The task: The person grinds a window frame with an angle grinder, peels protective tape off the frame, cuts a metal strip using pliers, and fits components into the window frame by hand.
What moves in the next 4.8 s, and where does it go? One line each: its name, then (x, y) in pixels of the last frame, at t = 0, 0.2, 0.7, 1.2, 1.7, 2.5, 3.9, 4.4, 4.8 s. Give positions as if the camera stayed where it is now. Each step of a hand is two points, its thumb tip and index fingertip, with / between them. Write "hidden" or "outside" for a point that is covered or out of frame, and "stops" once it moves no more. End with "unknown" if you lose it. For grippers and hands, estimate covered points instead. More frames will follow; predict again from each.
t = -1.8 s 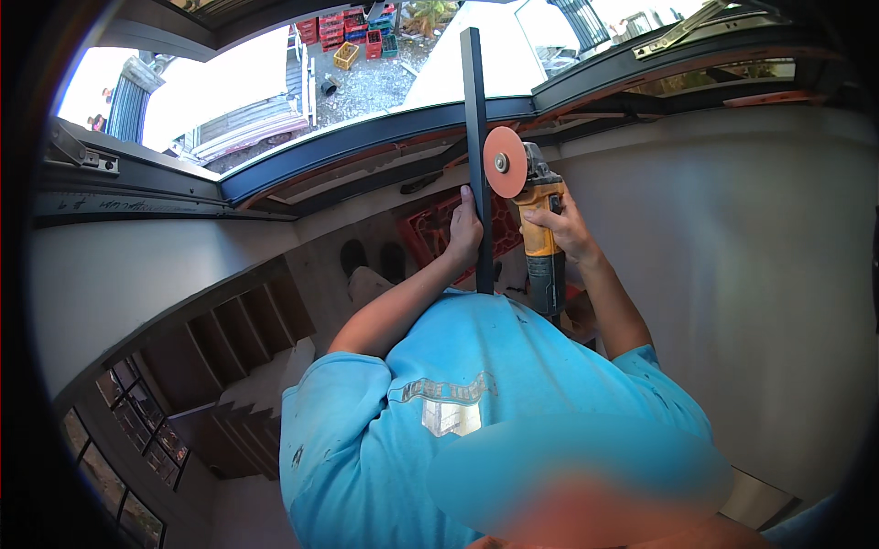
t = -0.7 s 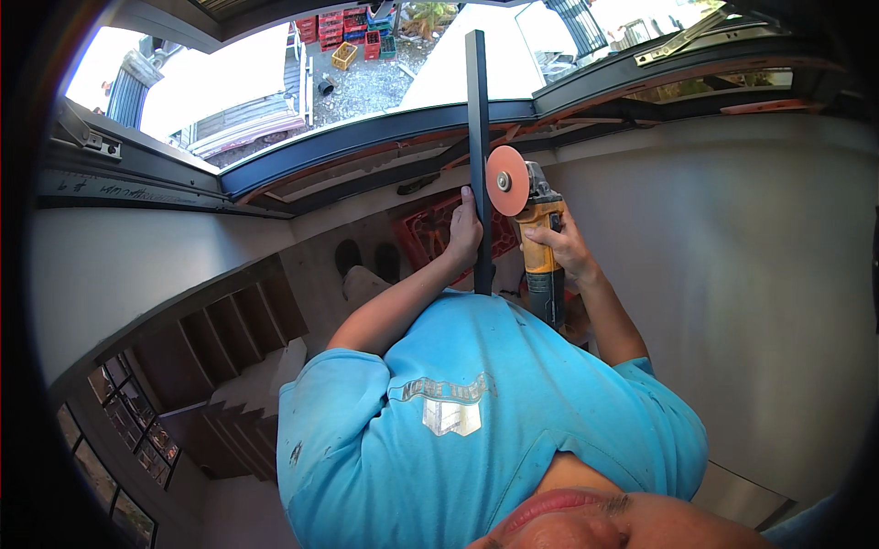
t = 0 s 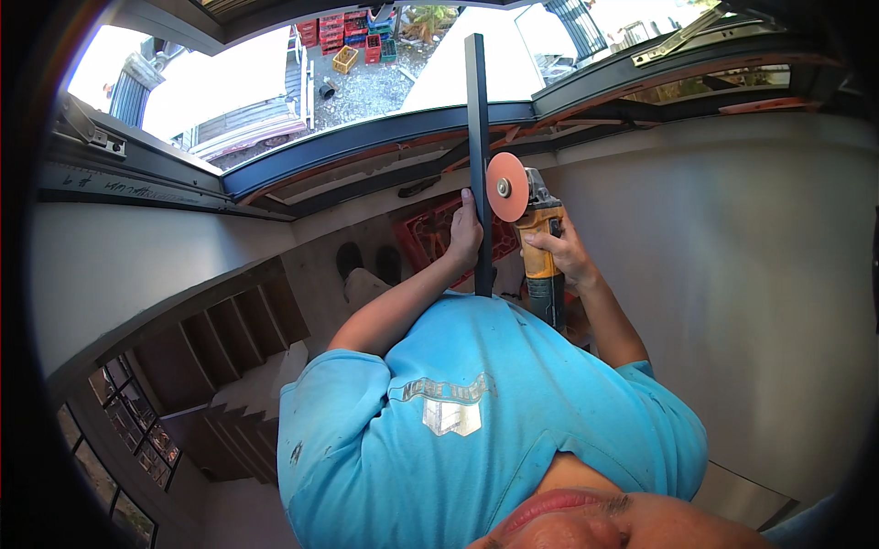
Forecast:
long black metal strip: (479, 165) (479, 166) (479, 175) (451, 174) (415, 171) (427, 141) (446, 174) stops
left hand: (463, 188)/(482, 219) (463, 189)/(482, 220) (463, 199)/(483, 230) (460, 204)/(463, 218) (396, 218)/(388, 201) (408, 169)/(399, 140) (435, 195)/(429, 177) stops
right hand: (530, 238)/(536, 209) (530, 238)/(534, 208) (529, 233)/(533, 203) (534, 232)/(535, 212) (519, 239)/(520, 217) (521, 235)/(527, 184) stops

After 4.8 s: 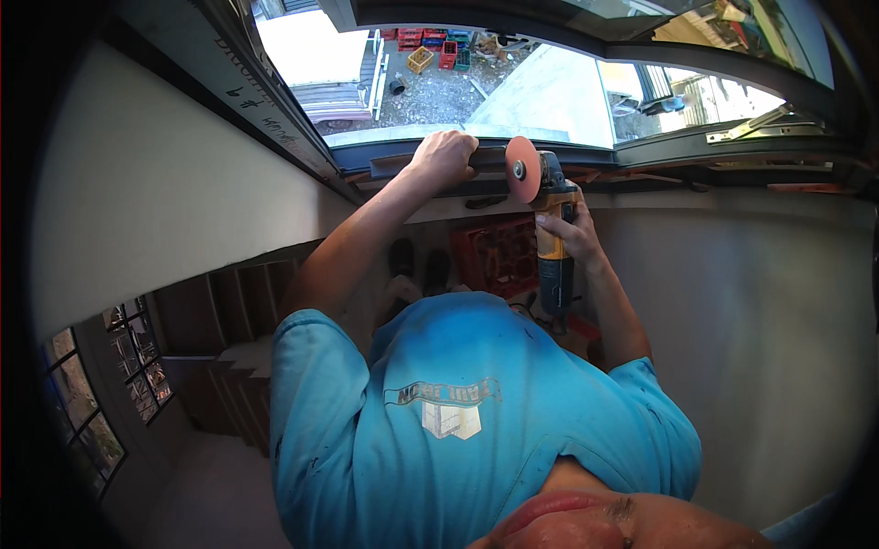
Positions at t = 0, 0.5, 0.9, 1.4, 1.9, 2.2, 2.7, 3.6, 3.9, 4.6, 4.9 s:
long black metal strip: (478, 158) (479, 160) (481, 160) (464, 159) (460, 164) (462, 164) (463, 164) (467, 161) (466, 161) (460, 164) (470, 160)
left hand: (468, 171)/(463, 158) (469, 171)/(465, 158) (472, 173)/(468, 158) (457, 182)/(445, 158) (450, 179)/(445, 152) (452, 178)/(448, 152) (451, 179)/(451, 154) (459, 180)/(454, 153) (460, 182)/(453, 154) (453, 184)/(442, 160) (460, 182)/(446, 158)

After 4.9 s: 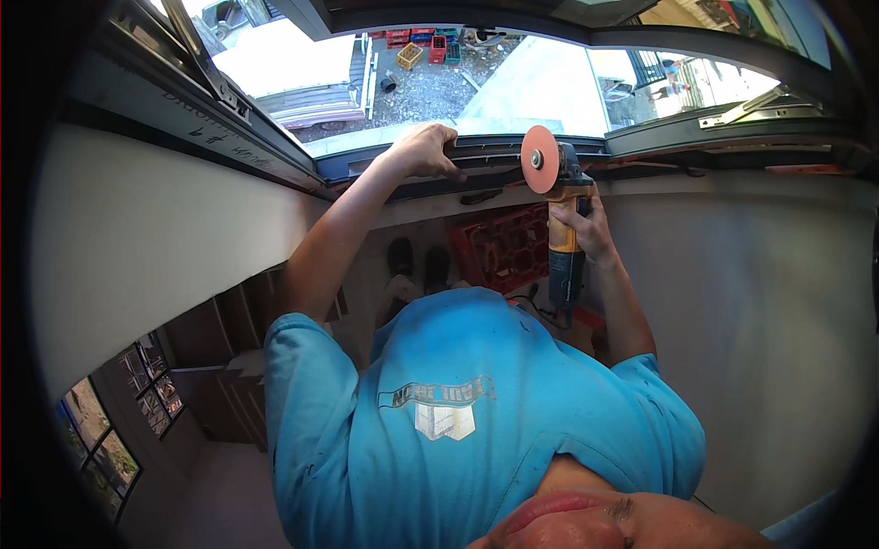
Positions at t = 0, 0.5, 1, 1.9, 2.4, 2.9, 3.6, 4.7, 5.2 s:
yellow and black angle grinder: (563, 218) (559, 218) (561, 219) (555, 221) (551, 222) (550, 221) (604, 254) (577, 310) (517, 257)
long black metal strip: (467, 156) (467, 160) (465, 159) (474, 155) (477, 158) (478, 159) (470, 148) (454, 262) (415, 291)
left hand: (458, 180)/(442, 155) (457, 183)/(444, 157) (458, 183)/(443, 156) (472, 178)/(451, 153) (475, 181)/(458, 153) (476, 181)/(458, 154) (464, 176)/(447, 149) (419, 313)/(402, 302) (396, 339)/(377, 330)
right hand: (556, 211)/(567, 177) (552, 209)/(562, 178) (553, 209)/(561, 178) (547, 214)/(557, 175) (541, 213)/(551, 175) (540, 211)/(550, 174) (630, 245)/(594, 219) (575, 314)/(559, 301) (506, 260)/(517, 251)

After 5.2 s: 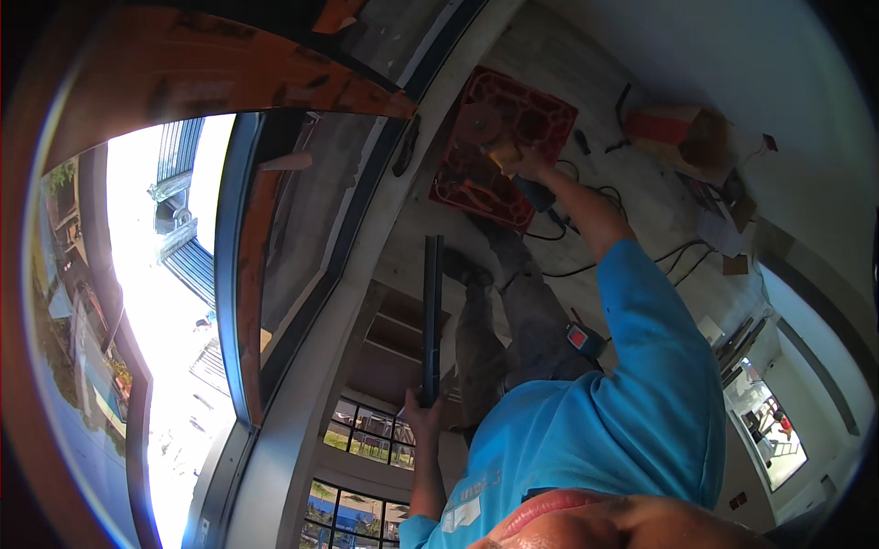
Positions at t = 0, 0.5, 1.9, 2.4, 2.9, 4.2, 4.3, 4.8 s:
long black metal strip: (431, 323) (441, 334) (414, 318) (394, 342) (420, 361) (402, 365) (397, 371) (395, 372)
orange-handled pliers: (481, 195) (481, 195) (494, 212) (477, 332) (485, 343) (498, 321) (500, 302) (470, 335)
small metal offcut: hidden hidden hidden hidden hidden (425, 320) (429, 302) hidden
left hand: (444, 389)/(426, 390) (457, 398)/(440, 399) (443, 381)/(433, 373) (417, 391)/(422, 382) (445, 392)/(445, 369) (435, 377)/(430, 379) (431, 385)/(427, 387) (438, 399)/(431, 398)
right hand: (504, 172)/(509, 145) (502, 167)/(511, 135) (494, 217)/(486, 216) (514, 334)/(478, 320) (512, 339)/(486, 331) (525, 328)/(503, 314) (527, 312)/(506, 296) (504, 336)/(487, 321)

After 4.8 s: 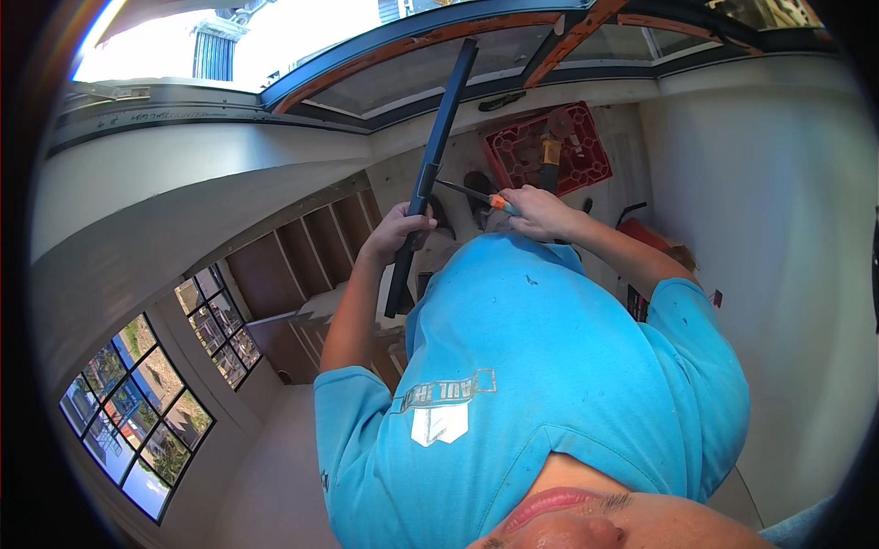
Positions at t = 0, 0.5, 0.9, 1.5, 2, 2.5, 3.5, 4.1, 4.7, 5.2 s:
long black metal strip: (427, 176) (430, 171) (436, 160) (437, 152) (443, 171) (422, 166) (488, 131) (473, 142) (479, 149) (475, 152)
orange-handled pliers: (493, 200) (489, 198) (494, 188) (491, 176) (537, 203) (492, 172) (551, 180) (535, 186) (529, 193) (528, 197)
left hand: (434, 224)/(426, 221) (433, 205)/(419, 212) (443, 197)/(427, 206) (411, 194)/(404, 201) (413, 204)/(398, 197) (424, 165)/(425, 152) (466, 185)/(437, 187) (465, 189)/(431, 192) (474, 195)/(463, 189) (460, 185)/(454, 178)
right hand: (514, 218)/(507, 205) (509, 219)/(504, 206) (512, 209)/(505, 190) (509, 193)/(490, 169) (553, 223)/(537, 206) (503, 196)/(487, 167) (555, 198)/(552, 176) (541, 207)/(546, 190) (533, 220)/(530, 199) (529, 218)/(530, 203)

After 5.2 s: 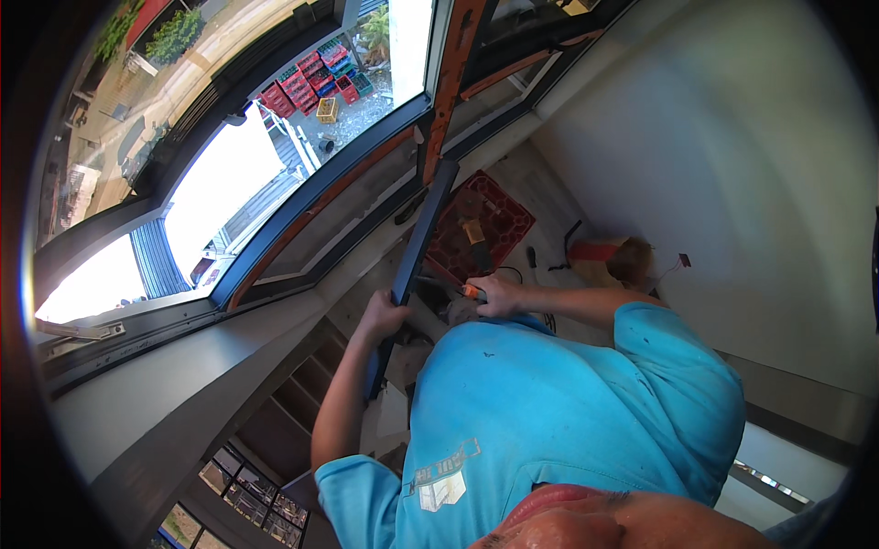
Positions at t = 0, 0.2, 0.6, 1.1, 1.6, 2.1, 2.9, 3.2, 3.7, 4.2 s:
long black metal strip: (405, 274) (413, 280) (408, 278) (401, 322) (408, 300) (410, 302) (409, 303) (413, 303) (408, 318) (409, 318)
orange-handled pliers: (467, 290) (467, 291) (467, 297) (479, 279) (448, 306) (442, 311) (442, 313) (440, 311) (434, 284) (428, 250)
small metal offcut: hidden hidden hidden (429, 259) (393, 335) (383, 350) (384, 358) (388, 354) (378, 307) (369, 240)
left hand: (406, 308)/(398, 304) (419, 326)/(418, 322) (404, 312)/(394, 306) (406, 357)/(397, 352) (409, 366)/(400, 359) stops
right hand: (476, 307)/(471, 293) (473, 308)/(464, 296) (477, 317)/(472, 305) (484, 297)/(480, 285) (465, 316)/(451, 308) (457, 322)/(437, 311) (452, 323)/(432, 313) (451, 323)/(431, 310) (437, 303)/(419, 290) (424, 278)/(407, 267)

